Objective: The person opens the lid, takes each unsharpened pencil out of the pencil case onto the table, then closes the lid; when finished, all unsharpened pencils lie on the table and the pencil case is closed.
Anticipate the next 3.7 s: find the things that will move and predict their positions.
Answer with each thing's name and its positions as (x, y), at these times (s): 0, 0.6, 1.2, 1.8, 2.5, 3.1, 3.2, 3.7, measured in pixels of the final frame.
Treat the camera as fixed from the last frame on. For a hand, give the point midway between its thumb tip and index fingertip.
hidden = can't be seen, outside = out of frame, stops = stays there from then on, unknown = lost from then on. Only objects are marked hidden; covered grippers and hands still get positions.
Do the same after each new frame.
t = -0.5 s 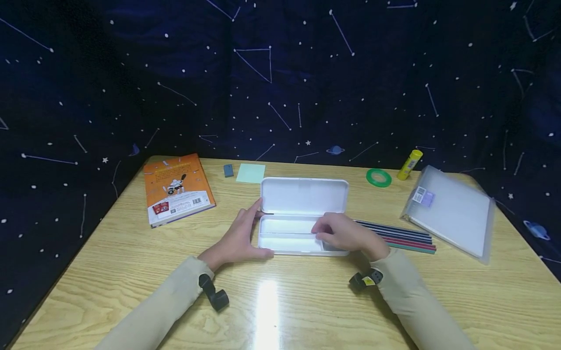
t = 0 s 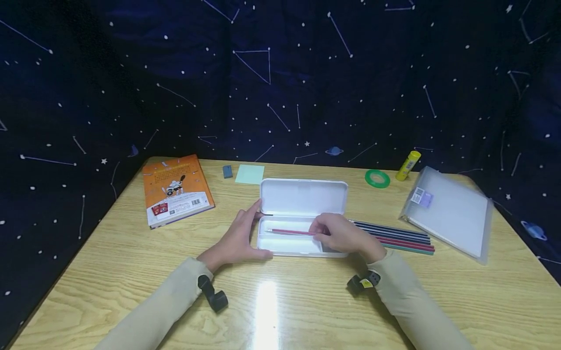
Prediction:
red unsharpened pencil: (307, 233) (343, 232) (392, 249) (393, 248) (391, 249) (391, 249) (391, 249) hidden
white plastic pencil case with hinged lid: (303, 219) (303, 219) (303, 218) (304, 219) (303, 219) (303, 220) (305, 222) (303, 234)
right hand: (319, 236) (357, 235) (407, 253) (407, 251) (383, 226) (355, 200) (360, 201) (347, 235)

